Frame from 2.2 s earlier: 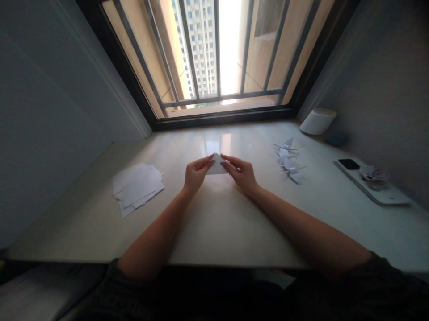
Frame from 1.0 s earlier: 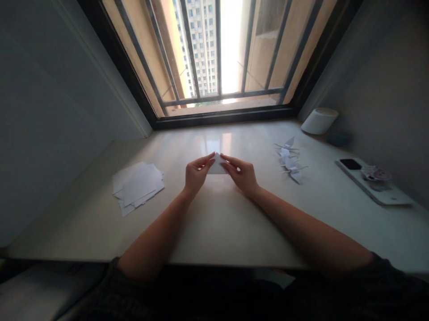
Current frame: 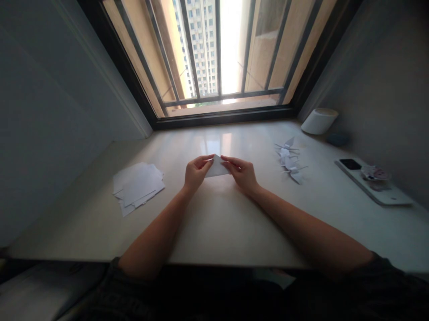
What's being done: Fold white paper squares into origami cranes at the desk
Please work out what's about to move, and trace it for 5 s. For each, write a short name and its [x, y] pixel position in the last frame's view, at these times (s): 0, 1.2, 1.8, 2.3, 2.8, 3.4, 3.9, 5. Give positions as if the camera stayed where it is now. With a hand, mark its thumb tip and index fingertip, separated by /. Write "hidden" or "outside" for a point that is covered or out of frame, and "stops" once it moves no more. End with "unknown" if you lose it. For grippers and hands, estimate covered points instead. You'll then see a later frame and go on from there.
left hand: [215, 161]/[214, 156] [215, 160]/[213, 161] [208, 157]/[206, 162] [209, 157]/[207, 160] [223, 167]/[222, 168] [226, 170]/[225, 172] [227, 170]/[225, 173] [223, 167]/[223, 169]
right hand: [223, 164]/[221, 157] [218, 168]/[221, 170] [219, 166]/[220, 171] [221, 165]/[223, 171] [224, 162]/[226, 169] [237, 151]/[237, 161] [240, 152]/[239, 157] [246, 148]/[240, 152]

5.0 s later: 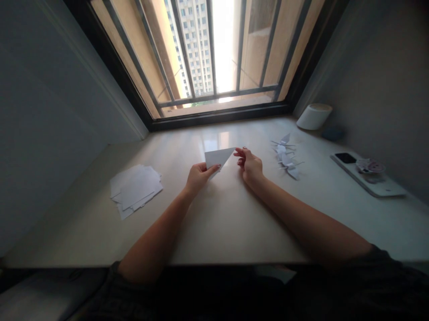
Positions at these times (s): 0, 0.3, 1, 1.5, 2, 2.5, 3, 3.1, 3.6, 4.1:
folded white paper: [216, 160] [213, 156] [210, 170] [201, 165] [201, 166] [202, 165] [201, 164] [191, 161] [205, 166] [209, 165]
left hand: [221, 166]/[220, 168] [217, 163]/[218, 163] [217, 163]/[216, 167] [204, 154]/[203, 157] [203, 153]/[202, 157] [203, 153]/[201, 158] [198, 151]/[197, 157] [191, 150]/[190, 155] [207, 156]/[206, 159] [201, 152]/[210, 159]
right hand: [243, 146]/[237, 150] [220, 161]/[219, 167] [218, 167]/[221, 174] [216, 167]/[218, 173] [217, 166]/[219, 171] [219, 162]/[225, 170] [222, 159]/[229, 167] [228, 154]/[233, 164] [214, 174]/[212, 159] [221, 162]/[220, 164]

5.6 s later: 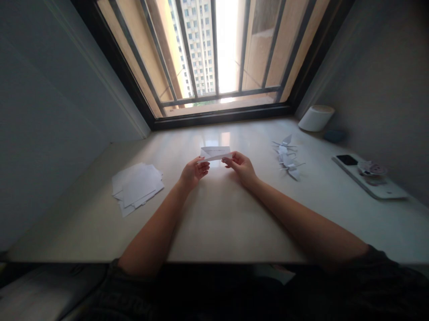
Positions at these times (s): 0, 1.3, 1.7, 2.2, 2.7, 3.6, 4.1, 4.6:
folded white paper: [215, 153] [217, 165] [218, 165] [217, 166] [218, 167] [217, 162] stops
left hand: [204, 159]/[205, 159] [216, 162]/[210, 149] [217, 163]/[214, 154] [217, 162]/[216, 156] [217, 165]/[216, 157] [215, 160]/[209, 151] [214, 160]/[210, 151] [222, 168]/[218, 161]
right hand: [223, 160]/[225, 160] [222, 162]/[225, 153] [224, 160]/[223, 153] [223, 161]/[223, 152] [225, 159]/[224, 152] [220, 164]/[222, 170] stops

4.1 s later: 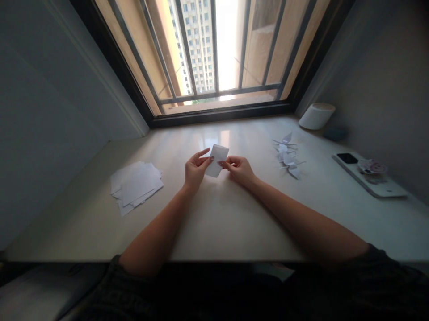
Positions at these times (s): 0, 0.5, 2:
left hand: [214, 158]/[209, 149] [221, 166]/[218, 160] [225, 175]/[224, 171]
right hand: [219, 162]/[225, 170] [221, 160]/[224, 168] [232, 151]/[234, 161]

